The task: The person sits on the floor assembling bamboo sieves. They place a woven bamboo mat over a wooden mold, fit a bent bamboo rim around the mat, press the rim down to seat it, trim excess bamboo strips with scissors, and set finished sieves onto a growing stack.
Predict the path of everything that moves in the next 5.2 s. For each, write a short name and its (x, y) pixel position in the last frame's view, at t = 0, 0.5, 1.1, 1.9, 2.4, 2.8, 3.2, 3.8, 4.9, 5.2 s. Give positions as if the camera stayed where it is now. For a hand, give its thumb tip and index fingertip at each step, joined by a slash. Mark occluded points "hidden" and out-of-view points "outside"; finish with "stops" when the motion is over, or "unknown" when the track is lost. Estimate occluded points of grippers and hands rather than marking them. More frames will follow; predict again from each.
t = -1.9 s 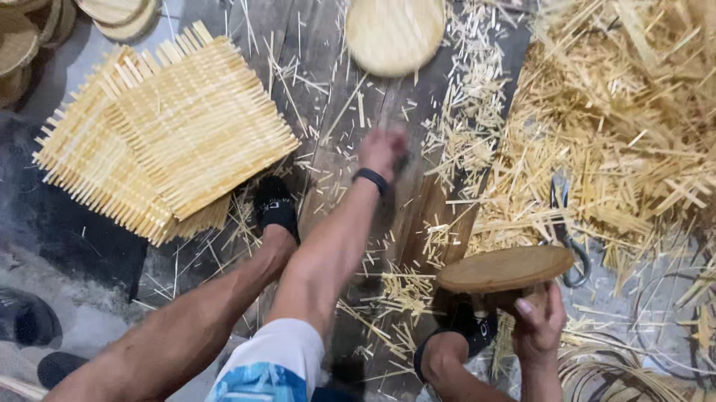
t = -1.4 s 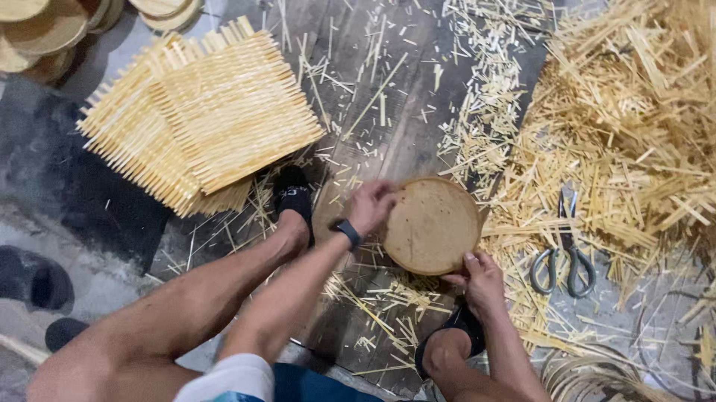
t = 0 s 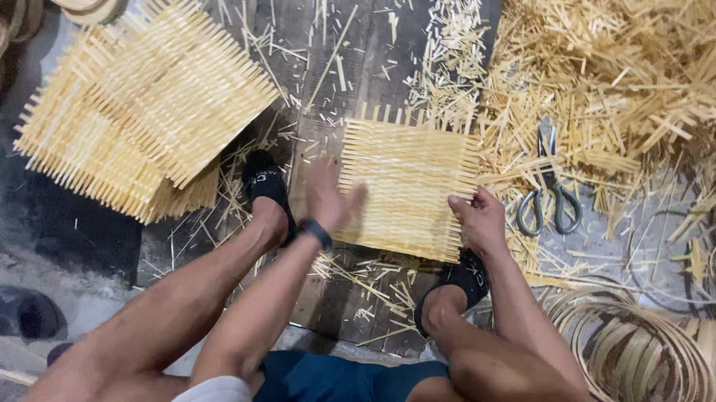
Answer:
woven bamboo mat: (405, 188) (396, 202) (404, 194) stops
thin bamboo rim hoop: hidden hidden hidden (587, 198) (514, 286) (474, 281) (470, 281) (435, 211) (406, 184) (407, 186)
bundle of bamboo hoops: (604, 341) (604, 341) (635, 339) (688, 244) (647, 212) stops
left hand: (363, 185)/(334, 164) (334, 190)/(325, 181) (274, 171)/(263, 165) (473, 222)/(476, 201) (466, 210)/(484, 206) (473, 158)/(444, 226) (441, 158)/(431, 208) (382, 129)/(374, 150) (347, 165)/(344, 165) (356, 181)/(349, 178)
right hand: (451, 200)/(453, 192) (453, 218)/(467, 209) (695, 330)/(702, 342) (675, 247)/(642, 247) (530, 265)/(582, 246) (449, 252)/(461, 241) (451, 206)/(469, 187) (533, 157)/(503, 172) (461, 184)/(466, 177) (461, 185)/(468, 178)

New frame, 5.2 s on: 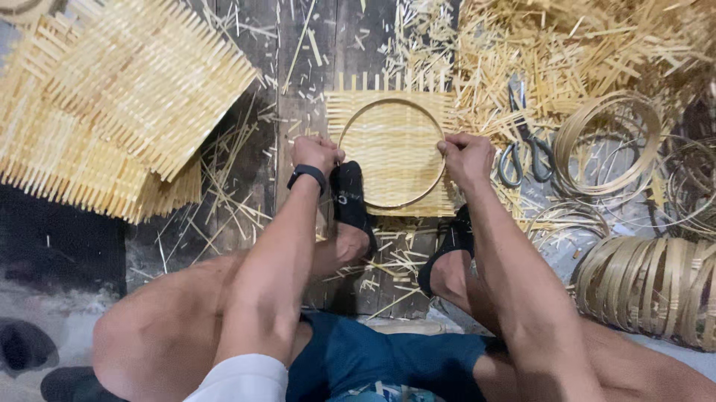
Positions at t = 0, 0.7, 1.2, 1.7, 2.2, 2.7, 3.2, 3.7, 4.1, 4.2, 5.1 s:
woven bamboo mat: (390, 152) (390, 152) (402, 144) (392, 161) (390, 162) (399, 166) (390, 157) (396, 157) (397, 157) (401, 159) (395, 163)
large metal scissors: (521, 134) (521, 134) (521, 134) (521, 134) (521, 134) (532, 140) (522, 179) (468, 176) (489, 173) (468, 160) (458, 145)
left hand: (340, 155)/(332, 153) (351, 138)/(345, 127) (391, 103)/(389, 105) (389, 104)/(384, 116) (389, 101)/(376, 113) (371, 192)/(383, 174) (409, 183)/(391, 129) (403, 193)/(406, 138) (407, 179)/(391, 124) (408, 183)/(395, 129) (395, 182)/(412, 136)
right hand: (441, 144)/(447, 137) (420, 156)/(434, 129) (371, 199)/(371, 169) (411, 111)/(409, 123) (421, 110)/(419, 131) (515, 175)/(528, 169) (500, 209)/(500, 210) (440, 192)/(443, 201) (463, 193)/(482, 197) (456, 184)/(483, 172) (454, 168)/(472, 158)

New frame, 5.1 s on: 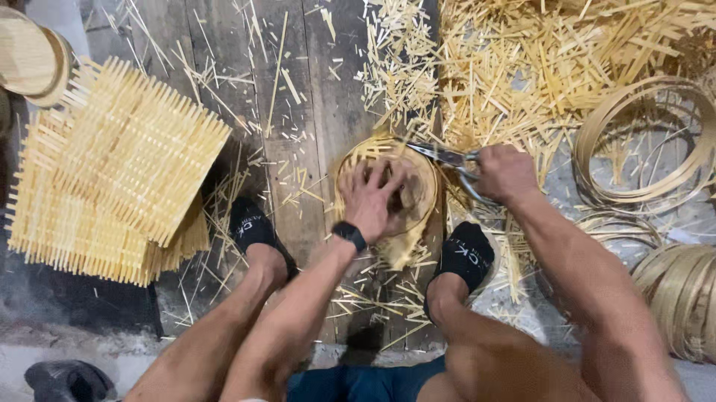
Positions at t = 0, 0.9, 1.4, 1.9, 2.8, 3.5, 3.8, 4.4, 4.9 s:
round wooden mold: (388, 189) (393, 190) (394, 186) (392, 189) (392, 192) (392, 192) (396, 196) (398, 210) (399, 200)
woven bamboo mat: (388, 190) (393, 190) (394, 186) (393, 189) (392, 192) (392, 192) (396, 196) (403, 207) (400, 200)
thin bamboo rim hoop: (388, 189) (393, 190) (394, 186) (393, 189) (392, 192) (392, 192) (396, 196) (403, 207) (400, 200)
large metal scissors: (456, 162) (454, 157) (443, 153) (460, 157) (459, 157) (451, 152) (527, 132) stops
left hand: (396, 205)/(406, 156) (405, 229)/(423, 193) (410, 213)/(387, 160) (398, 226)/(409, 171) (404, 222)/(422, 188) (413, 223)/(406, 164) (402, 174)/(387, 141) (408, 151)/(399, 144) (358, 186)/(349, 184)
right hand: (465, 177)/(486, 163) (467, 169)/(484, 146) (464, 170)/(487, 140) (472, 171)/(491, 150) (474, 167)/(491, 146) (465, 164)/(478, 155) (509, 159)/(563, 144) (441, 188)/(447, 190) (443, 202)/(445, 204)

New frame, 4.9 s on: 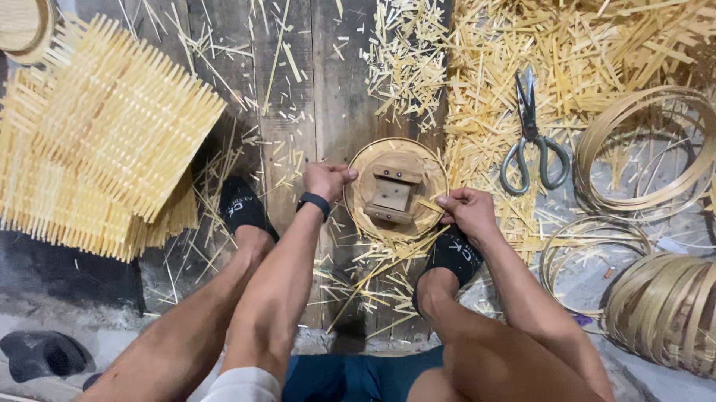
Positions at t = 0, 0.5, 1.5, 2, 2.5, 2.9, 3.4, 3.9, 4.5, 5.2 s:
round wooden mold: (395, 191) (398, 170) (471, 184) (414, 174) (377, 146) (377, 146) hidden hidden hidden hidden
woven bamboo mat: (396, 191) (398, 171) (357, 157) hidden hidden hidden hidden hidden hidden hidden
woven bamboo mat: (129, 118) (129, 118) (129, 118) (129, 118) (107, 93) (141, 92) (364, 142) (371, 156) stops
woven bamboo mat: hidden hidden hidden hidden (85, 138) (114, 135) (176, 109) stops
thin bamboo rim hoop: (396, 191) (398, 171) (357, 157) hidden hidden hidden hidden hidden hidden hidden
thin bamboo rim hoop: hidden hidden hidden hidden hidden hidden hidden hidden (651, 160) (485, 251)
left hand: (354, 174)/(346, 171) (375, 208)/(381, 208) (317, 161)/(323, 161) (371, 156)/(369, 155) (185, 121)/(169, 109) (208, 120)/(195, 110) (373, 207)/(391, 197) (325, 158)/(316, 151) (298, 156)/(267, 138) (418, 174)/(437, 160)
right hand: (440, 197)/(442, 199) (430, 206)/(427, 212) (494, 212)/(504, 165) (464, 168)/(434, 157) (437, 173)/(427, 177) (454, 171)/(442, 174) (452, 159)/(434, 162) (421, 167)/(432, 164) (597, 191)/(603, 188) (540, 225)/(564, 175)

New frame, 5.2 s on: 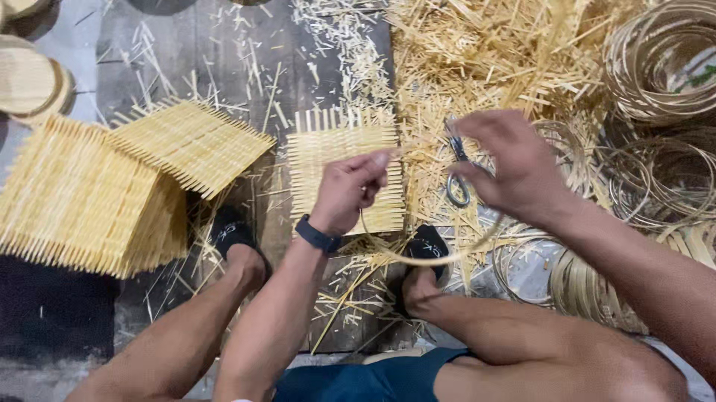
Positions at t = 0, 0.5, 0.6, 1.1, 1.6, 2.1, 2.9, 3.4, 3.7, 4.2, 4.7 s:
thin bamboo rim hoop: (431, 204) (412, 252) (405, 243) (368, 204) (349, 173) (348, 186) (352, 191) (353, 188) (352, 184) (354, 195) (356, 199)
left hand: (381, 163)/(392, 157) (347, 140)/(363, 191) (347, 144)/(363, 191) (322, 144)/(322, 162) (294, 158)/(294, 157) (305, 189)/(299, 185) (309, 193)/(302, 190) (344, 149)/(341, 140) (340, 144)/(342, 143) (343, 149)/(341, 158) (343, 146)/(332, 157)
right hand: (456, 169)/(460, 135) (368, 188)/(361, 178) (362, 184)/(367, 166) (412, 141)/(401, 158) (402, 162)/(405, 156) (392, 172)/(394, 165) (394, 177)/(397, 172) (330, 239)/(328, 195) (331, 235)/(329, 197) (357, 149)/(357, 155) (369, 149)/(377, 168)

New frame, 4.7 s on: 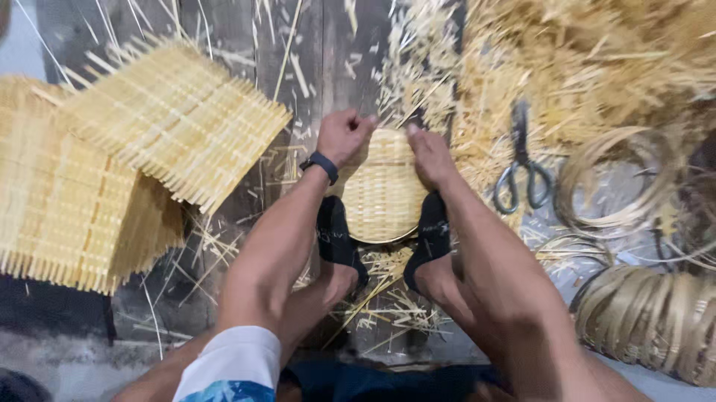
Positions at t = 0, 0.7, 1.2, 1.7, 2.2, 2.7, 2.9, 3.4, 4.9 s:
round wooden mold: hidden (377, 184) (379, 180) (389, 184) (398, 191) stops
woven bamboo mat: (383, 185) (384, 193) (386, 183) (393, 187) (403, 194) stops
thin bamboo rim hoop: (383, 185) (377, 184) (379, 180) (389, 184) (398, 191) stops
large metal scissors: (521, 160) (519, 158) (508, 174) (467, 228) (462, 201) (472, 191) (454, 182) (463, 180) (456, 175)
left hand: (375, 118)/(358, 129) (362, 230)/(371, 209) (395, 205)/(396, 161) (413, 206)/(396, 164) (420, 217)/(414, 176) (412, 231)/(419, 189) (406, 231)/(418, 187) (398, 229)/(411, 171) (422, 218)/(407, 173)
right hand: (407, 124)/(412, 146) (500, 193)/(522, 180) (488, 203)/(495, 193) (445, 217)/(441, 221) (461, 210)/(486, 203) (472, 196)/(487, 190) (461, 194)/(487, 179) (472, 187)/(482, 177) (455, 184)/(478, 148)

